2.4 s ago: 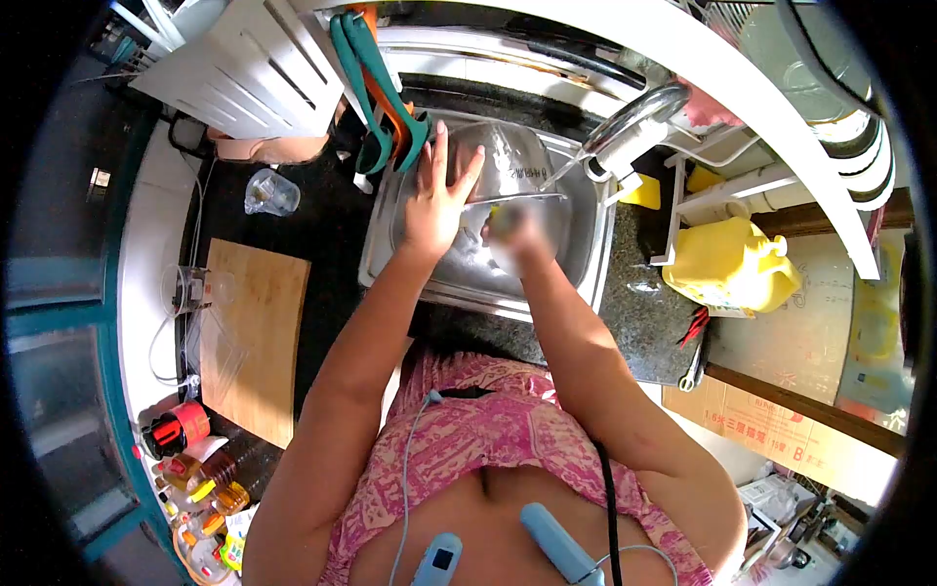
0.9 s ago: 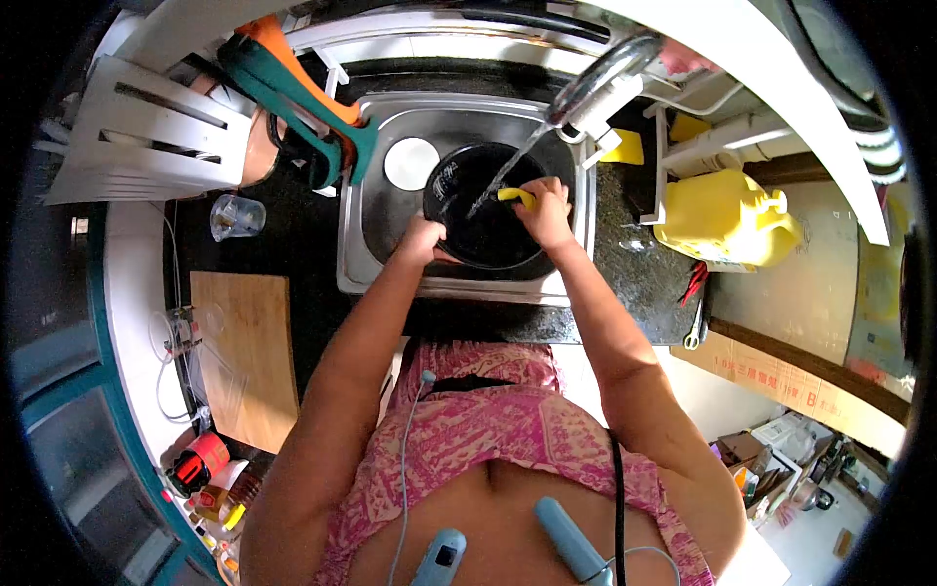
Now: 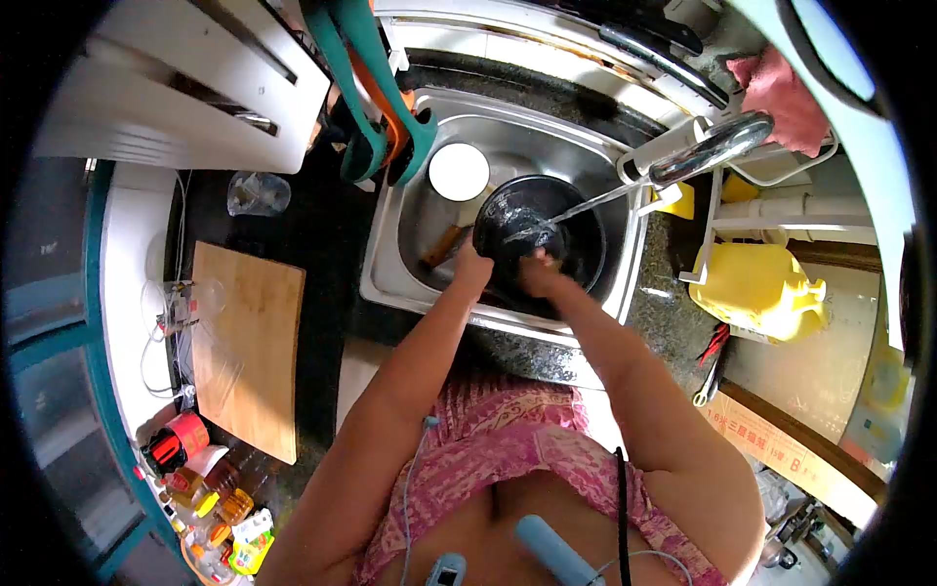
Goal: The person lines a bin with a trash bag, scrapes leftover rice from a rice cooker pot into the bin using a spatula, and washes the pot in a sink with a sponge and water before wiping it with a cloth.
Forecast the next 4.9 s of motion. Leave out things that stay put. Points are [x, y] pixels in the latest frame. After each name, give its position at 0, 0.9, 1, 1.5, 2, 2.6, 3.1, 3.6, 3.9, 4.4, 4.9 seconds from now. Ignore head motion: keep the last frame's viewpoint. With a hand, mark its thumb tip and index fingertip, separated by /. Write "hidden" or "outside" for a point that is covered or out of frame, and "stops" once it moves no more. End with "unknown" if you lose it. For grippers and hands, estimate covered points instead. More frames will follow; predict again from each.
yellow and green sponge: hidden [524, 237] [552, 222] [573, 231] [563, 204] [512, 249] [506, 275] [512, 235] [516, 205] [504, 227] hidden
left hand: [492, 257]/[483, 235] [488, 259]/[481, 232] [489, 258]/[483, 232] [493, 251]/[481, 228] [499, 259]/[484, 224] [495, 255]/[481, 222] [493, 251]/[479, 225] [503, 243]/[488, 229] [500, 238]/[494, 230] [497, 251]/[474, 223] [485, 252]/[463, 230]
right hand: [525, 272]/[528, 246] [498, 232]/[502, 230] [513, 225]/[518, 221] [547, 261]/[546, 251] [560, 215]/[558, 204] [506, 253]/[517, 242] [522, 289]/[515, 275] [561, 283]/[566, 274] [511, 211]/[515, 192] [509, 240]/[510, 218] [510, 253]/[513, 239]

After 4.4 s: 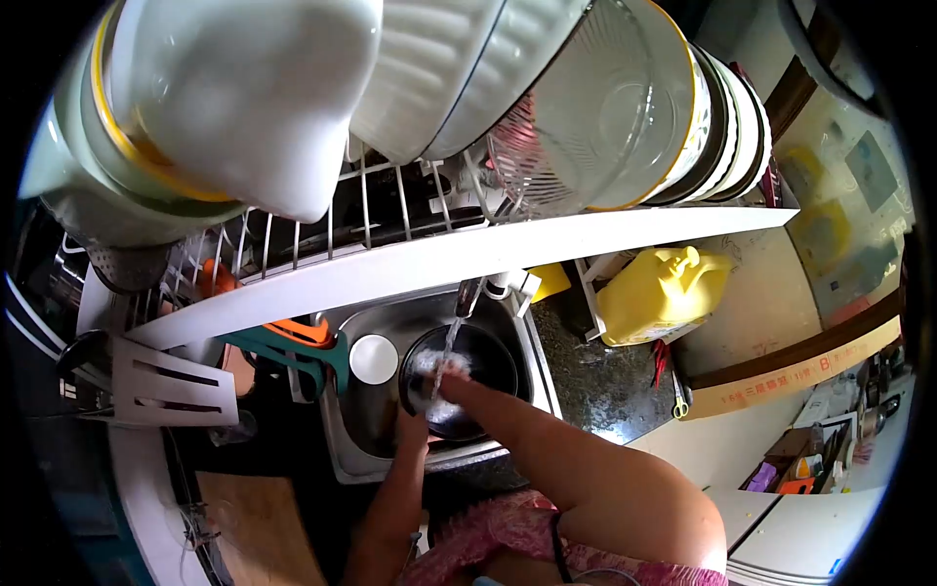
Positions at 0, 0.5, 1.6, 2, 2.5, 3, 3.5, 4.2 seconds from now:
steel rice cooker pot with black interior: [461, 379] [455, 374] [459, 380] [458, 381] [464, 381] [429, 380] [414, 393] [461, 353]
yellow and green sponge: [430, 384] hidden hidden hidden [526, 384] [508, 404] [503, 402] [495, 405]
left hand: [425, 407]/[400, 393] [421, 412]/[398, 401] [448, 340]/[471, 343] [431, 432]/[440, 423] [468, 404]/[465, 391] [380, 370]/[403, 369] [371, 385]/[383, 387] [447, 330]/[453, 338]
right hand: [439, 392]/[432, 374] [442, 402]/[441, 390] [439, 359]/[440, 347] [479, 380]/[478, 383] [525, 384]/[516, 384] [512, 412]/[503, 401] [509, 417]/[502, 398] [483, 418]/[518, 377]

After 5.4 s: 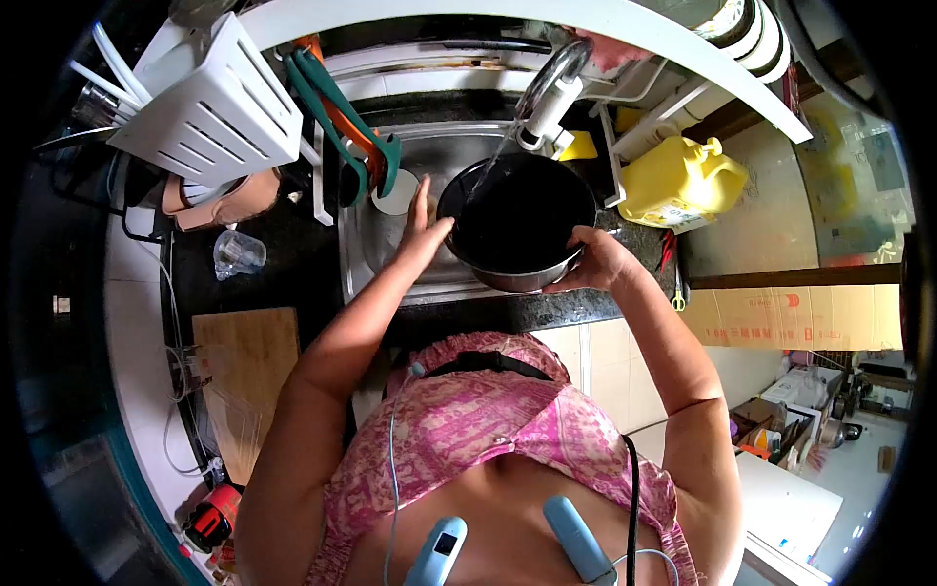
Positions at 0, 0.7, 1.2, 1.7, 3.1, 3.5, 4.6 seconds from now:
steel rice cooker pot with black interior: [517, 220] [477, 209] [500, 228] [478, 233] [447, 198] [458, 202] [496, 212]
left hand: [450, 214]/[436, 182] [420, 229]/[409, 166] [446, 237]/[452, 236] [442, 256]/[420, 223] [419, 225]/[393, 188] [437, 236]/[429, 222] [449, 226]/[450, 228]
right hand: [568, 239]/[560, 240] [511, 238]/[507, 225] [560, 226]/[556, 245] [502, 235]/[495, 226] [488, 226]/[484, 211] [499, 196]/[503, 178] [545, 183]/[554, 162]

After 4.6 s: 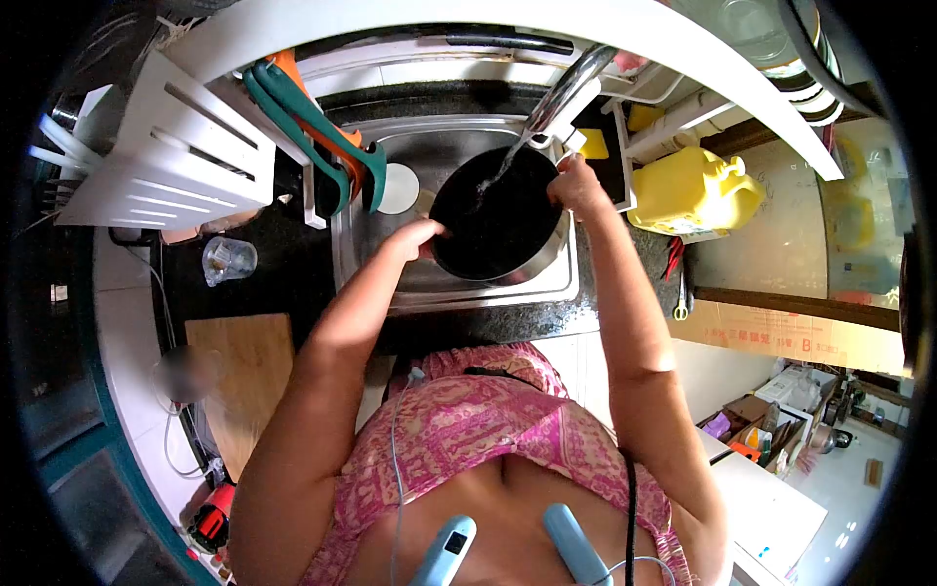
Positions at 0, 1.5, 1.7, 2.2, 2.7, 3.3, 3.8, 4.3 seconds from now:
steel rice cooker pot with black interior: [499, 215] [490, 229] [495, 234] [461, 195] [461, 204] [510, 193] [510, 225] [480, 213]
left hand: [449, 231]/[449, 231] [442, 253]/[418, 198] [441, 250]/[420, 194] [432, 226]/[392, 181] [442, 248]/[437, 230] [502, 182]/[522, 165] [456, 239]/[459, 219] [403, 193]/[401, 153]
right hand: [554, 191]/[564, 167] [475, 238]/[474, 231] [452, 219]/[444, 211] [451, 253]/[453, 251] [518, 225]/[523, 200] [520, 213]/[514, 208] [567, 206]/[565, 182] [541, 234]/[535, 204]

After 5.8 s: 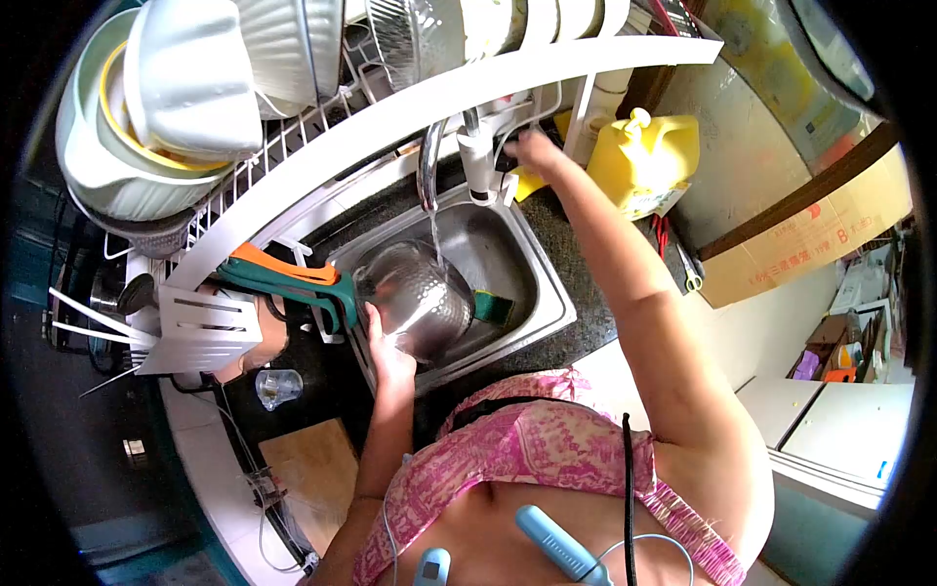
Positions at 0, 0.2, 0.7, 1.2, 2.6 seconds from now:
steel rice cooker pot with black interior: [416, 300] [421, 301] [410, 297] [423, 305] [435, 293]
pink and grey cloth: hidden hidden [569, 98] [433, 307] [516, 328]
left hand: [368, 306]/[392, 296] [379, 305]/[401, 295] [373, 300]/[385, 296] [372, 305]/[401, 286] [393, 311]/[418, 319]
right hand: [503, 148]/[509, 143] [515, 51]/[505, 67] [630, 73]/[612, 51] [442, 356]/[420, 331] [516, 282]/[489, 274]

